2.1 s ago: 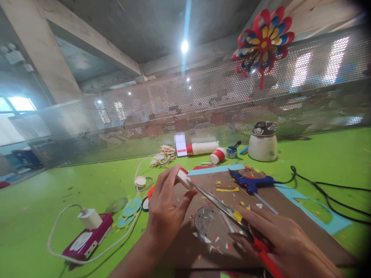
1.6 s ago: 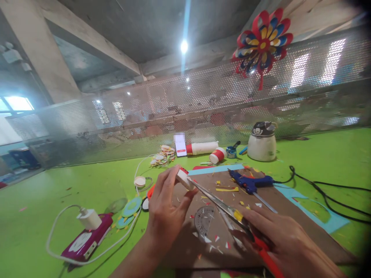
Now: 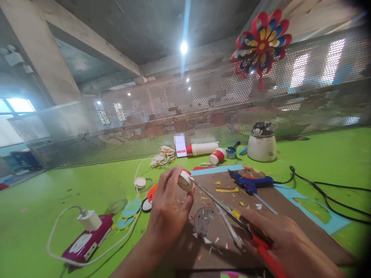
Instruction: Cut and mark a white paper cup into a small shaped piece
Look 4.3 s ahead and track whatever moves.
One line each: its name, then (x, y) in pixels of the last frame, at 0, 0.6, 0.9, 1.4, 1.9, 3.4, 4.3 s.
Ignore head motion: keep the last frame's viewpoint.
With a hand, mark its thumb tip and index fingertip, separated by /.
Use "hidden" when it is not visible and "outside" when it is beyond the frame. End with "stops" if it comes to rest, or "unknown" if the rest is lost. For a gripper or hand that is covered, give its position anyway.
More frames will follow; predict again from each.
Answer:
cut white and red paper cup bottom: (185, 181) (184, 177) (186, 180) (186, 181) (181, 197) stops
large scissors with red and yellow handles: (238, 218) (241, 212) (243, 209) (245, 212) (245, 202) (245, 210) (244, 210)
left hand: (188, 187)/(184, 166) (190, 186)/(181, 164) (191, 189)/(184, 169) (190, 191)/(185, 173) (170, 178)/(197, 193) (173, 179)/(191, 191) (175, 177)/(195, 199)

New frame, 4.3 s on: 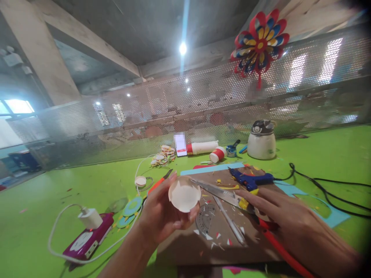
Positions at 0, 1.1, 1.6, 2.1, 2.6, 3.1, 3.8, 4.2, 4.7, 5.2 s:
cut white and red paper cup bottom: (184, 194) (185, 192) (184, 190) (209, 199) (229, 217) (228, 218) (208, 190) (185, 174) (187, 176) (188, 177)
large scissors with red and yellow handles: (245, 205) (243, 205) (248, 196) (258, 196) (260, 203) (258, 205) (261, 200) (239, 217) (237, 213) (238, 214)
left hand: (176, 173)/(197, 194) (177, 175)/(196, 194) (178, 178)/(194, 183) (216, 213)/(217, 188) (231, 231)/(232, 202) (232, 232)/(232, 205) (216, 205)/(208, 180) (189, 185)/(183, 165) (192, 187)/(186, 168) (198, 188)/(187, 169)
right hand: (260, 213)/(235, 192) (258, 214)/(235, 194) (252, 213)/(241, 197) (248, 208)/(236, 195) (246, 215)/(236, 198) (244, 217)/(233, 197) (248, 212)/(245, 210) (238, 229)/(230, 217) (248, 226)/(230, 203) (256, 227)/(232, 202)

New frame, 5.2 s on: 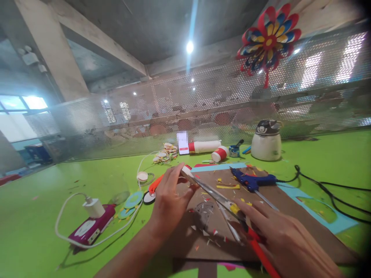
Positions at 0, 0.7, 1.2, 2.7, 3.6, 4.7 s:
large scissors with red and yellow handles: (235, 212) (237, 214) (238, 214) (239, 215) (240, 215) (241, 218)
right hand: (253, 226)/(230, 200) (254, 226)/(232, 203) (256, 226)/(234, 206) (254, 225)/(234, 206) (249, 227)/(230, 211) (244, 227)/(230, 226)

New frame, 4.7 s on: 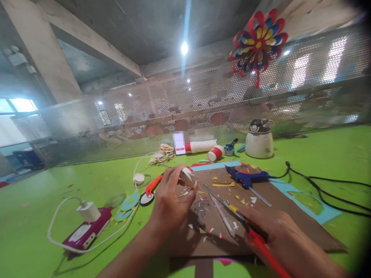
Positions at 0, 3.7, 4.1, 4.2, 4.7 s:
cut white and red paper cup bottom: (187, 177) (176, 171) (178, 174) (178, 173) (183, 175)
large scissors with red and yellow handles: (235, 214) hidden (242, 195) (241, 193) (248, 203)
left hand: (192, 186)/(187, 166) (171, 176)/(179, 167) (169, 172)/(183, 168) (170, 173)/(183, 168) (176, 171)/(187, 169)

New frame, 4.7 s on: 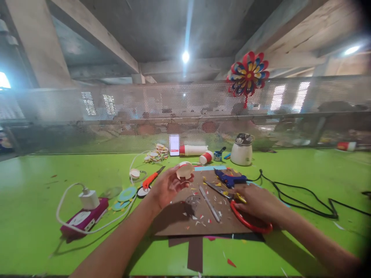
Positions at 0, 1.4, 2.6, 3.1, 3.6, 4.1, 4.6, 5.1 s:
cut white and red paper cup bottom: (185, 171) (200, 184) (201, 191) (192, 178) (195, 179) (198, 181) (199, 190) (200, 189)
left hand: (180, 167)/(188, 166) (198, 197)/(198, 168) (205, 197)/(209, 185) (188, 172)/(198, 177) unknown
right hand: (238, 202)/(234, 194) (217, 183)/(211, 172) (210, 183)/(205, 181) (208, 186)/(209, 194) (208, 194)/(205, 200) (210, 186)/(208, 192) (205, 190)/(205, 191) (207, 187)/(207, 188)

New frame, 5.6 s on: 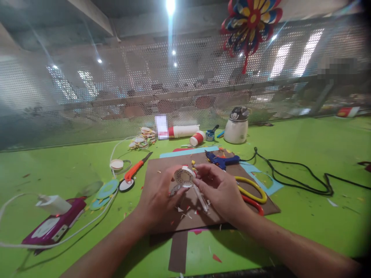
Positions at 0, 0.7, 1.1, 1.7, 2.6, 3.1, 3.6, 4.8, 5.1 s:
cut white and red paper cup bottom: (184, 178) (185, 180) (188, 183) (174, 189) (155, 196) (159, 200) (159, 199) (168, 199) hidden
white pen: (201, 198) (201, 198) (201, 198) (201, 198) (201, 198) (201, 198) (201, 198) (196, 176) (200, 172)
right hand: (193, 179)/(194, 171) (192, 178)/(191, 178) (193, 176)/(193, 181) (195, 172)/(194, 177) (190, 178)/(190, 174) (192, 177)/(194, 178) (193, 182)/(194, 190) (203, 181)/(198, 183) (204, 177)/(200, 178)

